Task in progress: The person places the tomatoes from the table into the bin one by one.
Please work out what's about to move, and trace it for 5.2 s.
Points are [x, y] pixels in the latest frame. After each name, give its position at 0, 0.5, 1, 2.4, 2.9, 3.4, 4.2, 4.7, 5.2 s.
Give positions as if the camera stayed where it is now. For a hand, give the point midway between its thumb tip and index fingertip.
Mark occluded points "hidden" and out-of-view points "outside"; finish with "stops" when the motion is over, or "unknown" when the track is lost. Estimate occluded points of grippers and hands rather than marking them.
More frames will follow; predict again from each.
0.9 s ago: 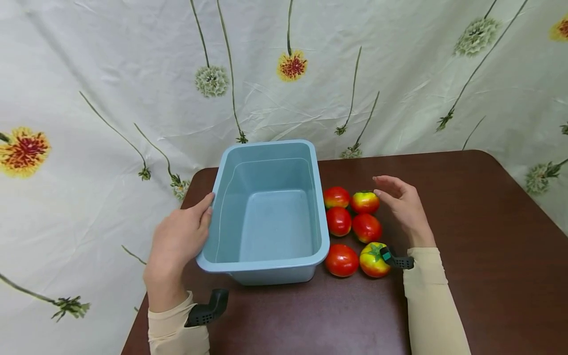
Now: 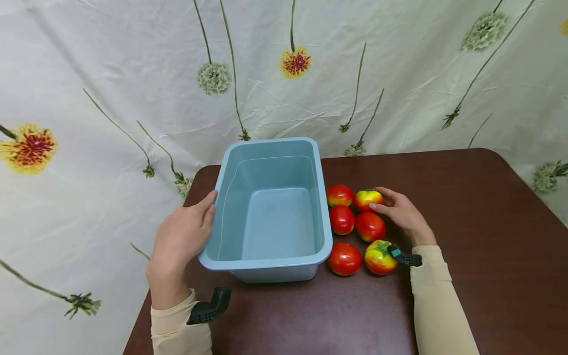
red and yellow tomato: [368, 200] [368, 200] [372, 194] [357, 183] [350, 182] [339, 179] [309, 186] [257, 229] [257, 229]
right hand: [359, 196] [359, 198] [362, 190] [350, 178] [343, 177] [332, 177] [308, 188] [316, 184] [332, 176]

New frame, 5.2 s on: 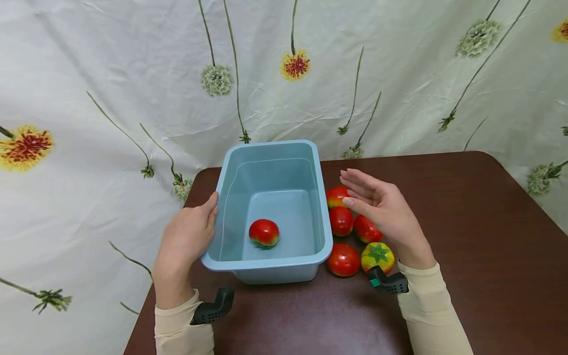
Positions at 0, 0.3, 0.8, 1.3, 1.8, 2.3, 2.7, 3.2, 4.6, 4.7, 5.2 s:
red and yellow tomato: [367, 230] [367, 230] [367, 230] [367, 230] [367, 230] [367, 230] [368, 226] [368, 226] [373, 206] [372, 205] [370, 198]
right hand: [333, 184] [335, 187] [340, 192] [347, 198] [352, 206] [354, 213] [353, 219] [357, 221] [363, 202] [362, 200] [362, 194]

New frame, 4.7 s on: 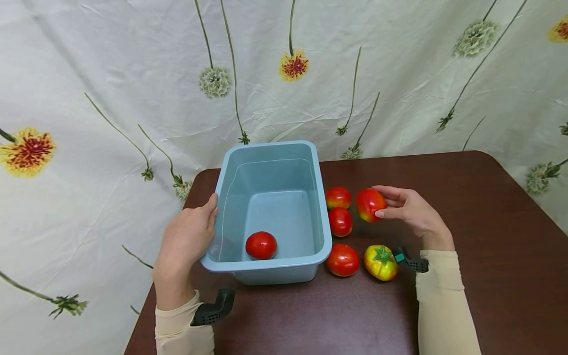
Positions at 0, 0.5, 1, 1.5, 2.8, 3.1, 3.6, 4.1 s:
red and yellow tomato: [370, 205] [368, 198] [366, 198] [361, 199] [323, 202] [317, 203] [289, 252] [289, 252]
right hand: [361, 200] [360, 194] [359, 193] [355, 194] [316, 197] [311, 197] [315, 197] [319, 194]

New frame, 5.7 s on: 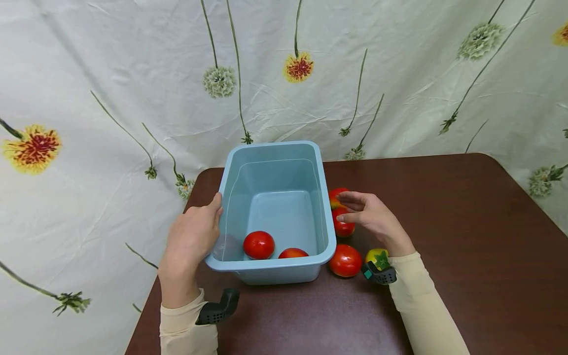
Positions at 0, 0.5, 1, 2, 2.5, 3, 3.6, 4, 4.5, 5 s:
red and yellow tomato: [343, 224] [343, 224] [345, 224] [347, 224] [347, 219] [348, 216] [353, 210] [354, 205] [356, 200] [359, 194]
right hand: [326, 206] [329, 208] [331, 216] [334, 219] [336, 215] [338, 211] [341, 205] [343, 200] [344, 196] [348, 190]

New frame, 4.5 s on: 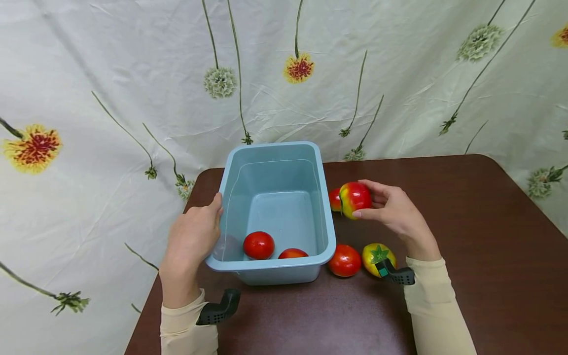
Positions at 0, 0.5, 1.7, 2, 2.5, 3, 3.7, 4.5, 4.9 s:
red and yellow tomato: [356, 200] [360, 194] [351, 198] [344, 200] [332, 205] [324, 208] [271, 202] stops
right hand: [344, 196] [348, 191] [336, 195] [330, 198] [318, 204] [311, 206] [310, 207] [316, 205] [336, 192]

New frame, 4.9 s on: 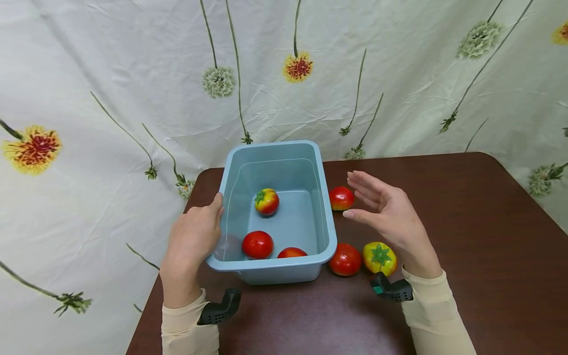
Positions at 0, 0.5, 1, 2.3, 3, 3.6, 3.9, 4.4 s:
red tomato: [346, 260] [346, 260] [346, 260] [346, 260] [345, 258] [348, 233] [348, 224] [350, 209]
right hand: [336, 191] [336, 199] [338, 201] [325, 248] [329, 253] [333, 227] [336, 218] [342, 205]

